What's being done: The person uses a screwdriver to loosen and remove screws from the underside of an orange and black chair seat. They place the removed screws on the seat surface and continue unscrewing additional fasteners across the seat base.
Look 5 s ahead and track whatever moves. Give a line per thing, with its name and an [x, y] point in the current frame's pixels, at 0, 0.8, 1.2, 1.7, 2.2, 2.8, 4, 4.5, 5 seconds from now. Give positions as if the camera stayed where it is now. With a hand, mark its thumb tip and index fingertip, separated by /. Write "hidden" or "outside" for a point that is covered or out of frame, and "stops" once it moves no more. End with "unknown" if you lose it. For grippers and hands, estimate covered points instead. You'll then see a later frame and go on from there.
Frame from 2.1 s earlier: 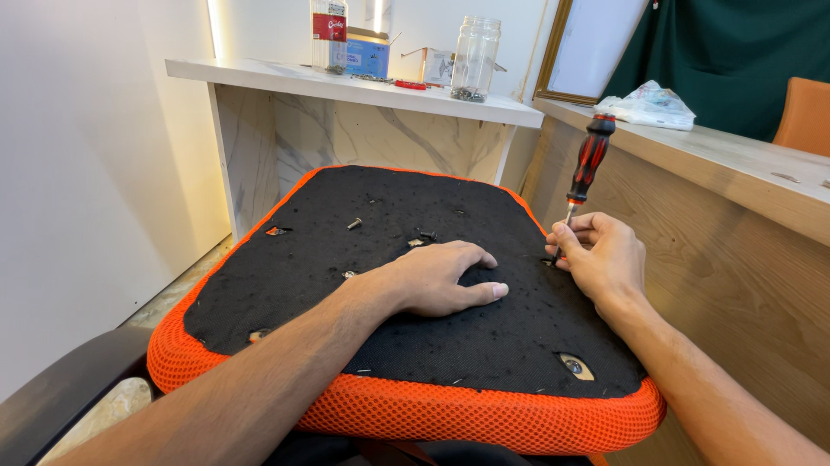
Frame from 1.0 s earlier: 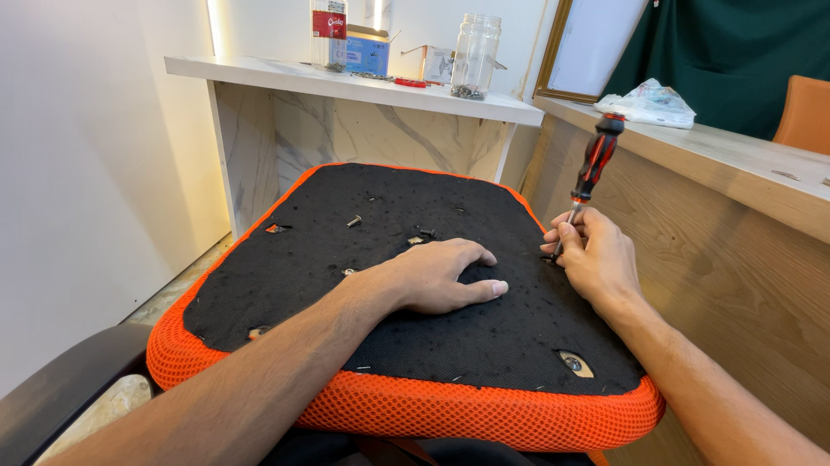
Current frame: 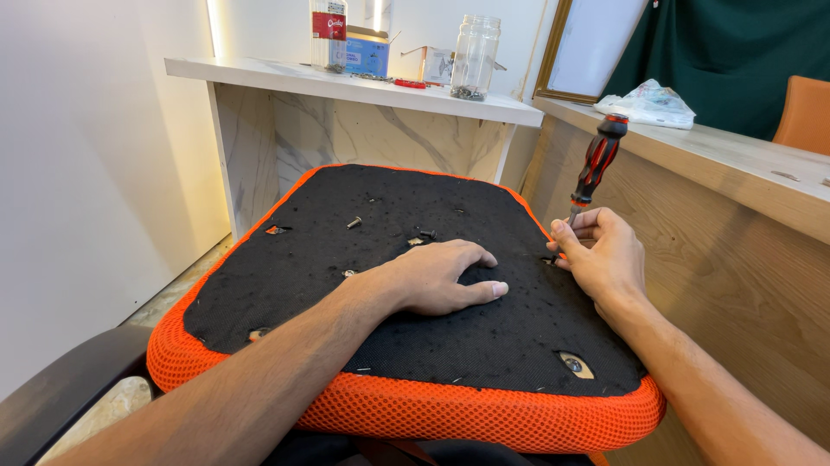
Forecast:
right hand: [557, 224]/[567, 230] [561, 216]/[557, 220] [561, 221]/[566, 227] [570, 214]/[558, 214] [568, 215]/[562, 213] [566, 217]/[557, 219] [559, 217]/[559, 220] [564, 219]/[567, 227] [563, 221]/[570, 225]

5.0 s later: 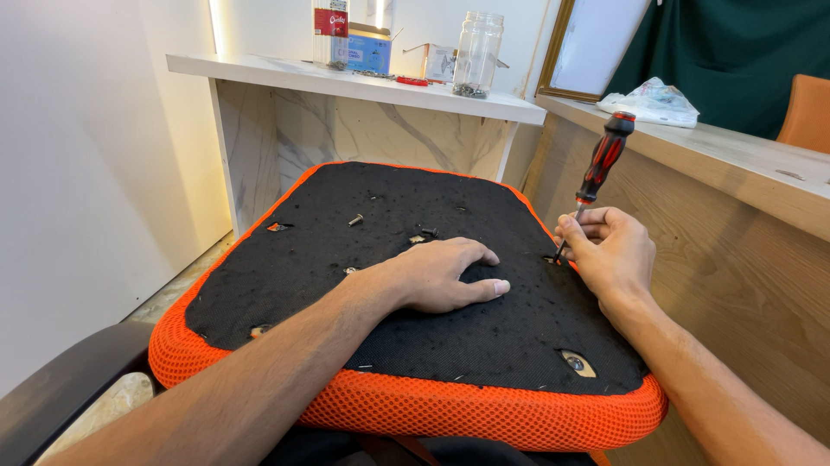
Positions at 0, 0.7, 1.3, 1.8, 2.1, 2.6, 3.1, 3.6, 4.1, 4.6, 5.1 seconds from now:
red and black screwdriver: [593, 181] [592, 182] [598, 184] [594, 182] [586, 181] [594, 180] [593, 180] [597, 181] [587, 179] [600, 184] [616, 193]
right hand: [566, 220]/[573, 224] [558, 222]/[559, 225] [570, 221]/[564, 221] [568, 225]/[565, 223] [564, 224]/[568, 218] [563, 223]/[563, 222] [567, 221]/[561, 219] [572, 215]/[563, 210] [567, 213]/[563, 207] [569, 211]/[566, 218] [576, 217]/[566, 216]

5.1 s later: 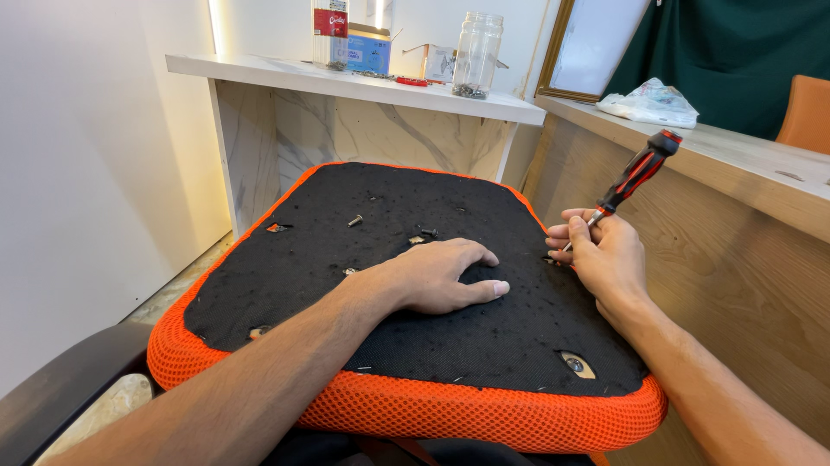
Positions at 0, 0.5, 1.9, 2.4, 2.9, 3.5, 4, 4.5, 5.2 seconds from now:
red and black screwdriver: [616, 194] [598, 185] [590, 182] [605, 190] [607, 193] [603, 189] [603, 189] [581, 180] [600, 184]
right hand: [576, 218]/[566, 217] [564, 225]/[562, 223] [562, 224]/[566, 228] [581, 211]/[581, 196] [573, 216]/[564, 225] [566, 230]/[565, 222] [569, 232]/[561, 224] [557, 223]/[559, 226] [567, 228]/[576, 211]

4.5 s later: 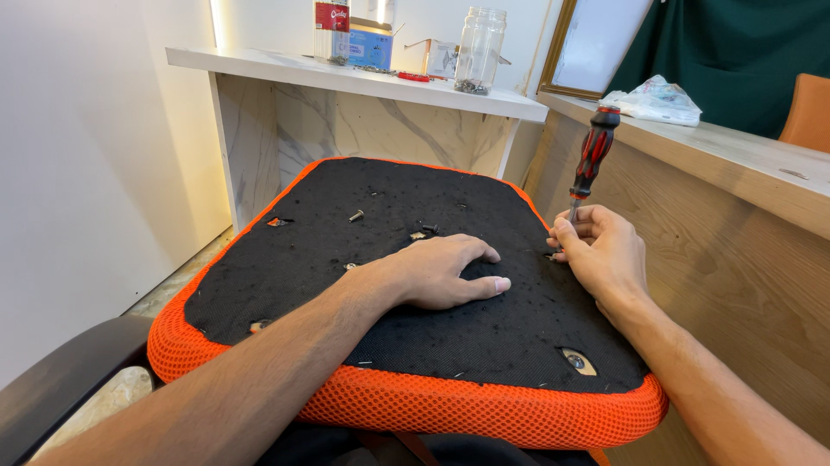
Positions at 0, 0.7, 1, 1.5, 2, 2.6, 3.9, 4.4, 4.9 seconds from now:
red and black screwdriver: [585, 177] [603, 181] [603, 182] [598, 180] [613, 184] [624, 190] [649, 199] [634, 196] [622, 190]
right hand: [560, 221]/[561, 224] [570, 225]/[579, 208] [569, 225]/[583, 206] [569, 224]/[601, 186] [596, 190]/[587, 194] [608, 192]/[600, 193] [639, 195]/[628, 195] [616, 194]/[610, 193] [620, 170]/[668, 144]

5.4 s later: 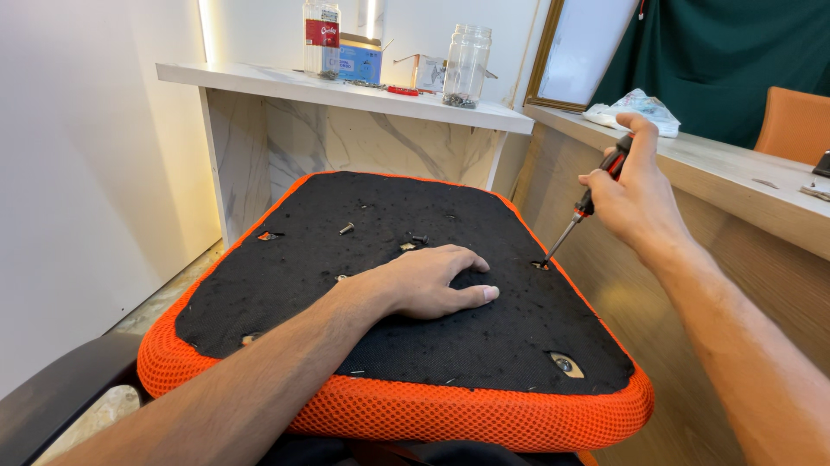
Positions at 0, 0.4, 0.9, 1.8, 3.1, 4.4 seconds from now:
red and black screwdriver: [593, 194] [586, 193] [589, 192] [584, 189] [584, 189] [567, 188]
right hand: [594, 172]/[622, 113] [579, 162]/[608, 117] [583, 174]/[611, 123] [572, 178]/[602, 123] [568, 185]/[604, 130] [552, 170]/[571, 114]

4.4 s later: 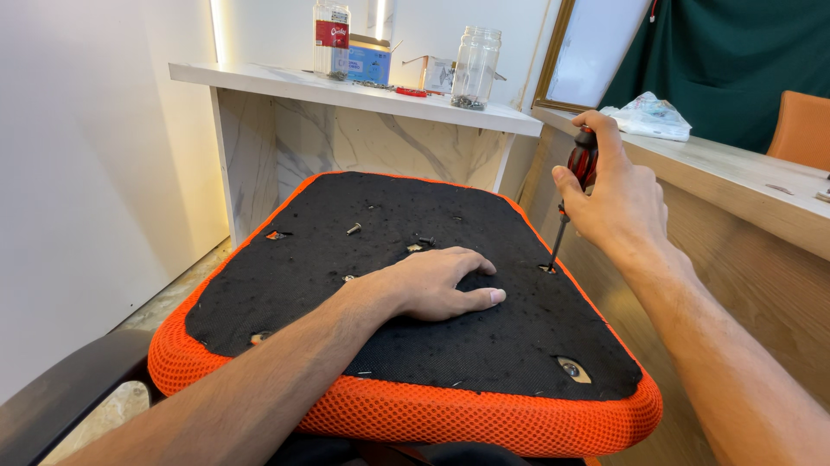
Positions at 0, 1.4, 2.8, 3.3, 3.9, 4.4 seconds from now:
red and black screwdriver: [573, 192] [580, 192] [593, 194] [585, 193] stops
right hand: [559, 174]/[579, 118] [566, 188]/[593, 110] [581, 188]/[628, 125] [583, 186]/[615, 119] [562, 192]/[595, 122] [570, 187]/[607, 106]

